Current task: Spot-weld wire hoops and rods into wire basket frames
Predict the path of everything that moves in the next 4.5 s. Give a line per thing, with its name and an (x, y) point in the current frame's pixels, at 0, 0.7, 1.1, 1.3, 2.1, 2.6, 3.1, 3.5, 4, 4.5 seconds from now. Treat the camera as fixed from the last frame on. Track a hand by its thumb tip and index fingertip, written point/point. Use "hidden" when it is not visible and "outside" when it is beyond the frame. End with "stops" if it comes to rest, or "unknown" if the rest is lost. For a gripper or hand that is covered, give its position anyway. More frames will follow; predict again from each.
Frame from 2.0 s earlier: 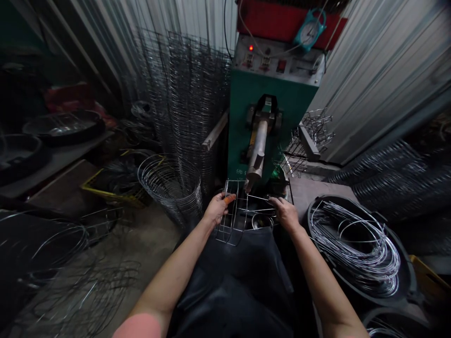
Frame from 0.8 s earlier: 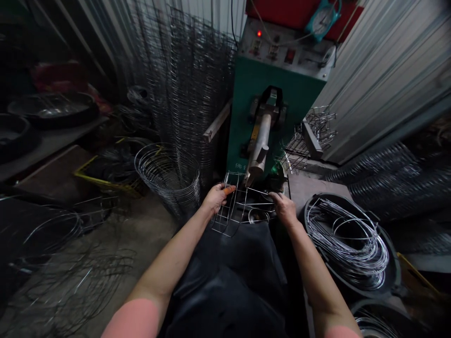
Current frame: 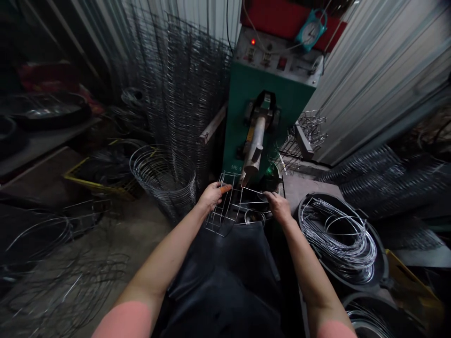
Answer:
wire basket frame with hoop handle: (230, 204) (235, 203) (236, 201) (235, 201) (235, 197) (234, 196) (234, 196) (225, 216) (209, 248) (217, 251)
left hand: (234, 186)/(227, 187) (234, 187)/(228, 189) (233, 186)/(227, 188) (233, 186)/(228, 188) (234, 182)/(228, 185) (235, 179)/(228, 182) (235, 180)/(228, 183) (219, 200)/(216, 201) (192, 211)/(197, 218) (185, 224)/(196, 228)
right hand: (269, 198)/(263, 194) (273, 221)/(269, 217) (266, 206)/(264, 204) (265, 197)/(264, 197) (263, 191)/(262, 192) (263, 189)/(262, 191) (263, 190)/(261, 192) (255, 211)/(254, 212) (249, 221)/(250, 207) (272, 262)/(272, 240)

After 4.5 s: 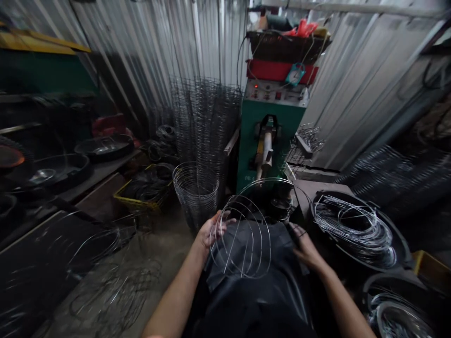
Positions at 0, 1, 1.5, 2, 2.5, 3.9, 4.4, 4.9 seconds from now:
wire basket frame with hoop handle: (247, 233) (252, 221) (257, 208) (257, 209) (257, 201) (257, 199) (256, 196) (256, 194)
left hand: (221, 212)/(230, 213) (226, 213)/(228, 216) (257, 202)/(246, 196) (255, 195)/(245, 191) (257, 191)/(247, 184) (256, 187)/(246, 186) (255, 186)/(245, 183) (253, 183)/(244, 182)
right hand: (293, 242)/(290, 224) (277, 217)/(273, 224) (267, 210)/(264, 216) (276, 194)/(276, 193) (270, 187)/(270, 190) (276, 195)/(279, 196) (270, 190)/(274, 193) (268, 184)/(273, 188)

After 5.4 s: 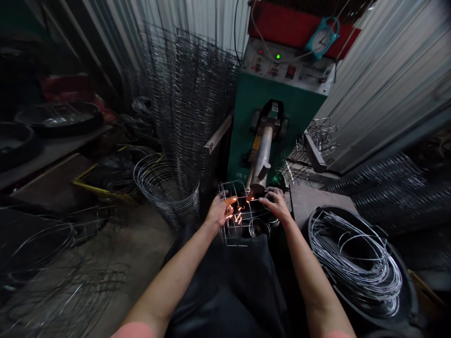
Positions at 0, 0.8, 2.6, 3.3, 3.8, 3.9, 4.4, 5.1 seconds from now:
wire basket frame with hoop handle: (241, 213) (238, 218) (229, 298) (227, 306) (227, 300) (228, 299) (232, 292) (231, 290)
left hand: (238, 198)/(228, 192) (234, 207)/(227, 196) unknown
right hand: (260, 197)/(265, 201) (260, 209)/(265, 212) (263, 224)/(261, 221) (263, 220)/(258, 217) (261, 218)/(256, 210) (261, 218)/(255, 210) (260, 210)/(255, 205) (261, 210)/(255, 206)

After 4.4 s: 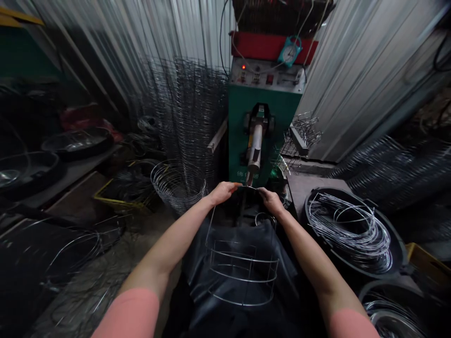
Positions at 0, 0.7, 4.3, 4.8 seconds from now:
wire basket frame with hoop handle: (244, 260) (243, 258) (232, 226) (229, 231)
left hand: (236, 189)/(242, 185) (237, 189)/(243, 186) (229, 237)/(221, 228) (226, 241)/(219, 231)

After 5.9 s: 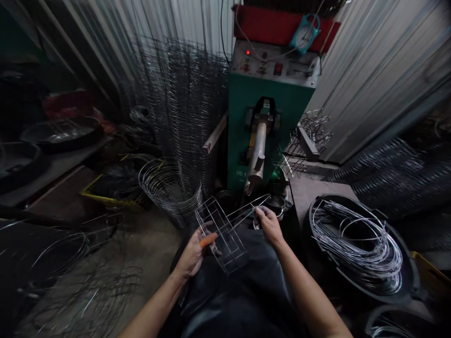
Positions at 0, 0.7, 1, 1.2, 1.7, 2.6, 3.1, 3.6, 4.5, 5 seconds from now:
wire basket frame with hoop handle: (224, 233) (223, 226) (224, 224) (225, 225) (226, 222) (225, 250) (224, 257) (212, 267) (170, 270) (231, 257)
short metal rod: (254, 207) (250, 199) (253, 197) (252, 197) (252, 191) hidden hidden hidden hidden hidden
left hand: (216, 236)/(212, 222) (218, 230)/(213, 218) (219, 225)/(214, 217) (218, 225)/(214, 217) (219, 221)/(213, 214) (211, 284)/(203, 247) (212, 306)/(224, 292) (208, 299)/(216, 290) (164, 322)/(147, 303) (214, 248)/(210, 238)
right hand: (257, 207)/(255, 215) (254, 202)/(251, 207) (253, 197)/(252, 202) (253, 197)/(252, 201) (253, 190)/(253, 191) (261, 270)/(255, 266) (255, 281)/(249, 275) (222, 288)/(217, 287) (356, 288)/(349, 285) unknown

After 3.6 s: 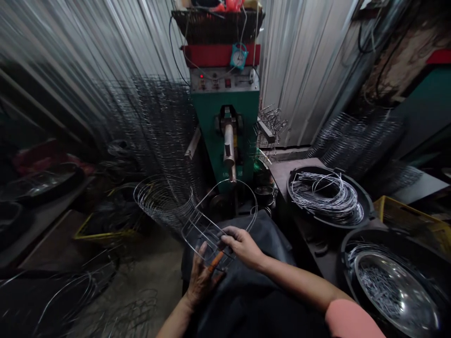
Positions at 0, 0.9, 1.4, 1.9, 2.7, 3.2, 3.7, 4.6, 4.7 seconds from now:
wire basket frame with hoop handle: (213, 235) (180, 244) (227, 225) (220, 221) (221, 220) (221, 214) (219, 210) (215, 206) (216, 206)
short metal rod: hidden hidden hidden (342, 236) (242, 193) (239, 187) (235, 182) hidden hidden
left hand: (219, 267)/(222, 254) (185, 276)/(169, 268) (211, 221)/(207, 218) (206, 226)/(202, 221) (209, 226)/(205, 219) (207, 217)/(204, 211) (205, 209)/(202, 206) (204, 207)/(200, 204) (202, 205)/(200, 203)
right hand: (220, 236)/(218, 239) (318, 216)/(316, 217) unknown

